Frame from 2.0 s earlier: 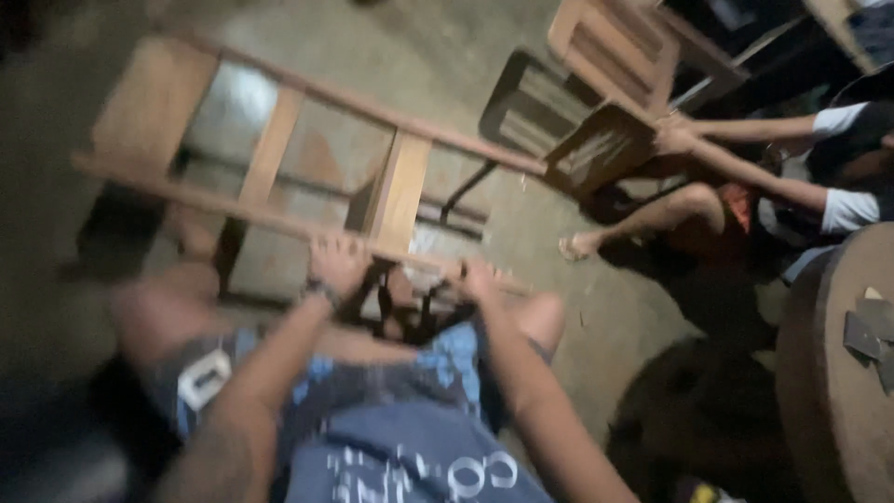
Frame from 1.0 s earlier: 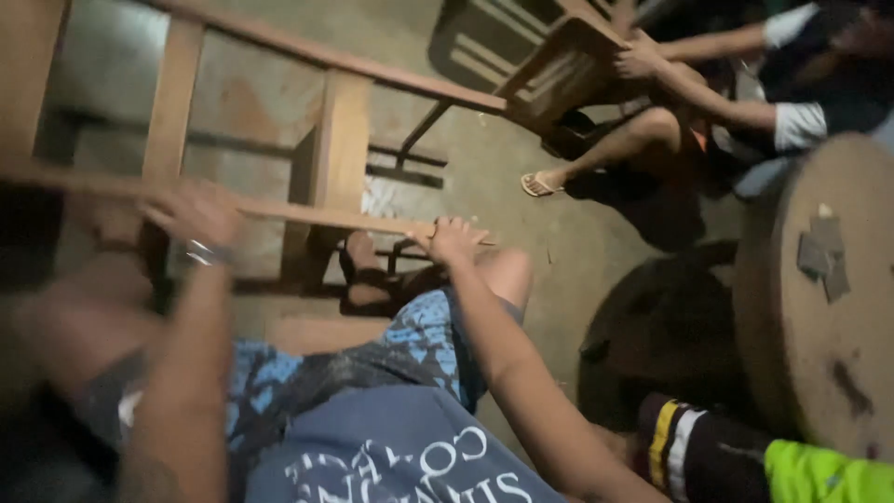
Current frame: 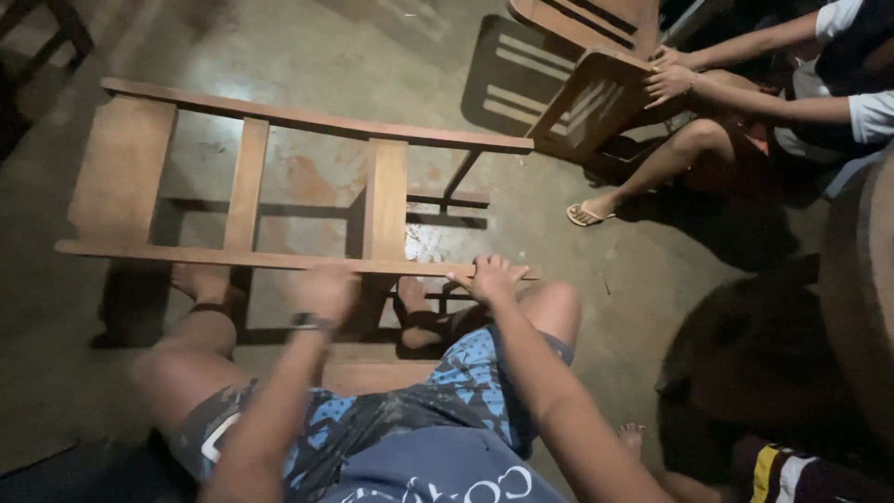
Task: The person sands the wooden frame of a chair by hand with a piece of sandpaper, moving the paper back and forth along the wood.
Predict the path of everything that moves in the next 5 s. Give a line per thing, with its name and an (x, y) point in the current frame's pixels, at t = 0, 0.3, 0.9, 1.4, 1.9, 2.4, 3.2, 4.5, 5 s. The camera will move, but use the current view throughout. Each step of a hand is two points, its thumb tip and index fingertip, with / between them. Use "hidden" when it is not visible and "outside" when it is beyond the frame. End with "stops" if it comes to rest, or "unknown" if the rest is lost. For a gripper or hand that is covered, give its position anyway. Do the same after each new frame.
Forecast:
folded piece of gray sandpaper: (260, 264) (260, 264) (237, 261) (303, 267) (360, 272) (269, 258) (276, 257) (228, 272) (287, 269)
left hand: (345, 281)/(338, 278) (281, 269)/(269, 264) (259, 274)/(244, 264) (329, 277)/(321, 268) (377, 276)/(368, 270) (283, 247)/(281, 259) (291, 263)/(280, 258) (253, 278)/(244, 279) (323, 278)/(324, 274)

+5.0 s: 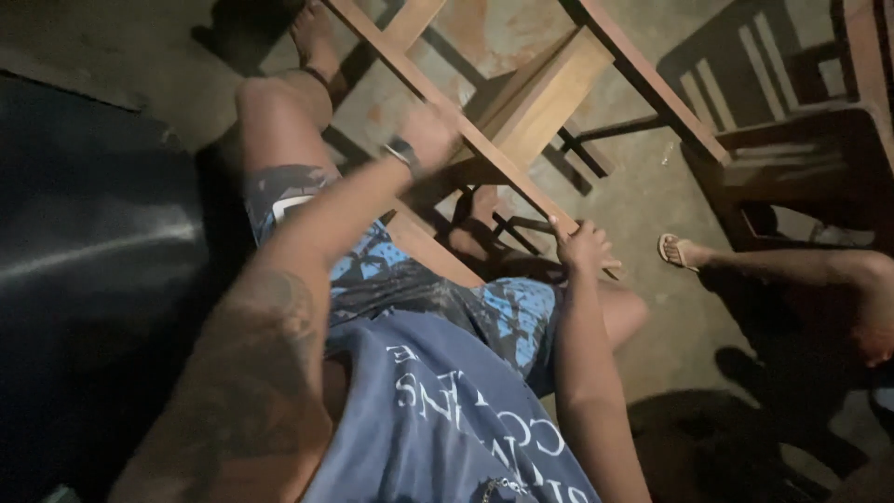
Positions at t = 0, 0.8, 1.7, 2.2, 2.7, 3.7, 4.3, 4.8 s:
folded piece of gray sandpaper: (419, 100) (493, 157) hidden hidden hidden (397, 52) (469, 128) (504, 201)
left hand: (441, 133)/(443, 130) (500, 186)/(505, 165) (492, 173)/(495, 161) (419, 95)/(414, 92) (409, 98)/(408, 109) (402, 42)/(396, 46) (471, 155)/(482, 137) (503, 207)/(501, 200)
right hand: (550, 213)/(579, 224) (564, 219)/(587, 227) (560, 215)/(584, 225) (560, 215)/(583, 225) (558, 215)/(582, 224) (541, 210)/(564, 226) (540, 212)/(564, 229) (512, 215)/(517, 209)

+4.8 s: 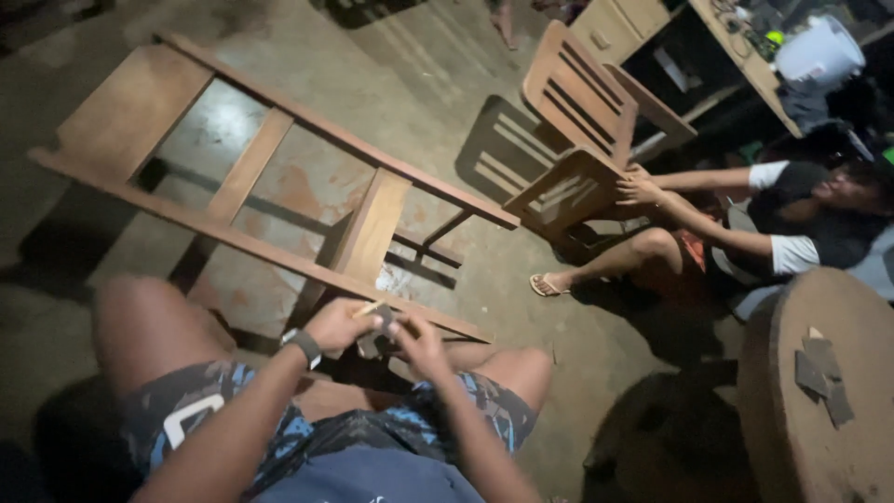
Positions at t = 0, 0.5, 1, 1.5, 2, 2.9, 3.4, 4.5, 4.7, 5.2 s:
folded piece of gray sandpaper: (379, 317) (372, 328) (382, 327) (393, 335) (379, 318) (356, 289) hidden hidden (254, 246) (306, 275)
left hand: (379, 323)/(376, 318) (369, 316)/(365, 329) (392, 328)/(377, 337) (401, 328)/(378, 346) (417, 316)/(414, 309) (371, 314)/(377, 292) (289, 270)/(281, 248) (292, 302)/(296, 292) (250, 281)/(275, 244) (314, 284)/(313, 276)
right hand: (390, 325)/(393, 318) (383, 332)/(388, 339) (393, 318)/(400, 329) (406, 298)/(404, 322) (430, 295)/(422, 300) (424, 321)/(451, 317) (421, 313)/(448, 315) stops

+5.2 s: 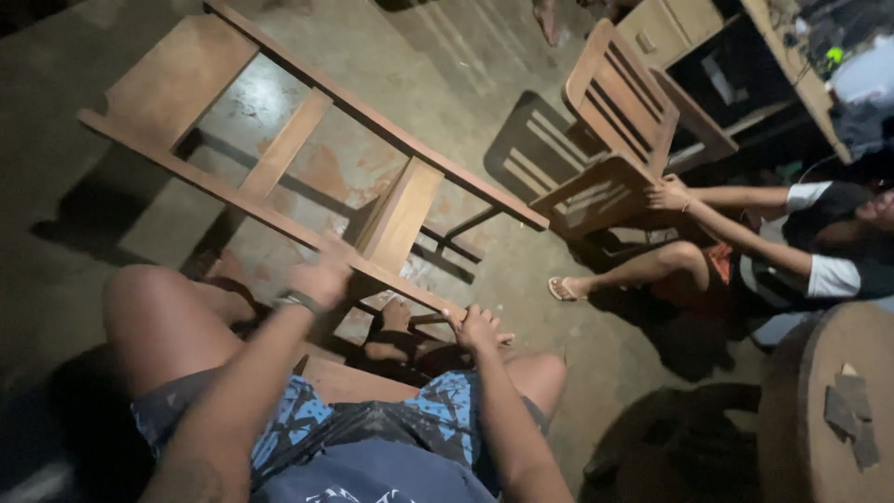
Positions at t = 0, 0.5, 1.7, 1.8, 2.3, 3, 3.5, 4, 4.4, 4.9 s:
folded piece of gray sandpaper: (333, 258) (378, 289) (275, 219) (275, 220) (276, 225) (288, 232) (352, 265) (309, 239) (340, 255) (377, 275)
left hand: (341, 268)/(340, 259) (370, 305)/(369, 279) (289, 246)/(289, 223) (312, 272)/(313, 258) (283, 243)/(280, 219) (298, 249)/(296, 224) (357, 284)/(362, 262) (322, 258)/(326, 235) (328, 264)/(332, 243) (371, 298)/(388, 270)

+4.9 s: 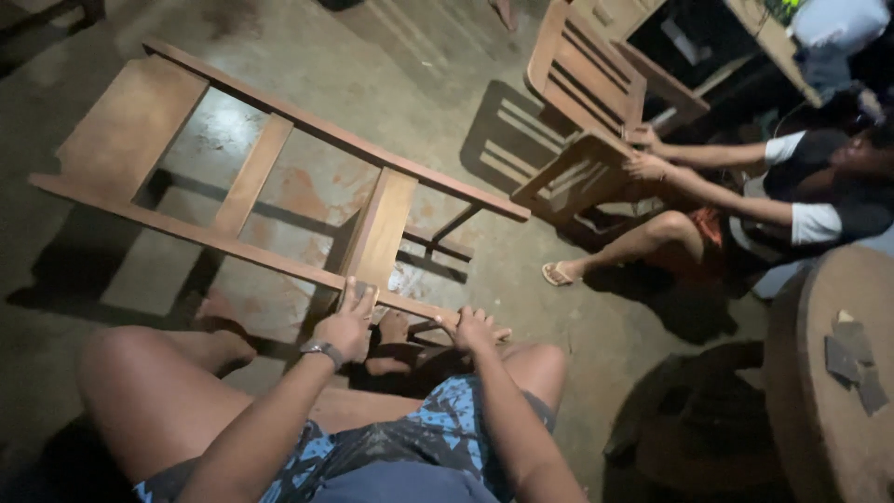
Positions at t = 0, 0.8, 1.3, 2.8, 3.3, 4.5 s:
folded piece of gray sandpaper: (360, 295) (302, 265) (314, 279) (297, 272) (301, 272) hidden
left hand: (357, 319)/(371, 287) (309, 290)/(314, 259) (312, 298)/(320, 272) (303, 294)/(304, 267) (309, 287)/(302, 264) (306, 285)/(306, 280)

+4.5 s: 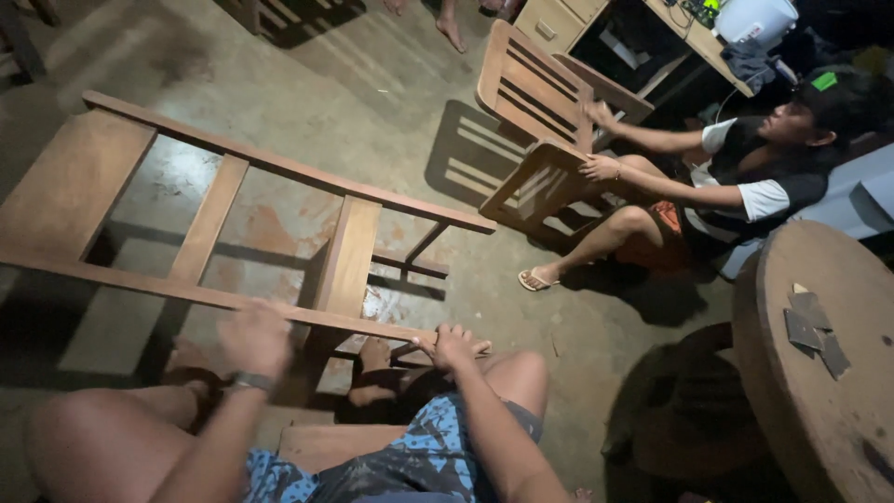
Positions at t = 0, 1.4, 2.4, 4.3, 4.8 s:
folded piece of gray sandpaper: hidden (328, 327) (205, 291) (171, 291) (329, 333)
left hand: (272, 322)/(272, 317) (325, 346)/(333, 323) (217, 318)/(228, 298) (183, 304)/(179, 286) (334, 357)/(336, 333)

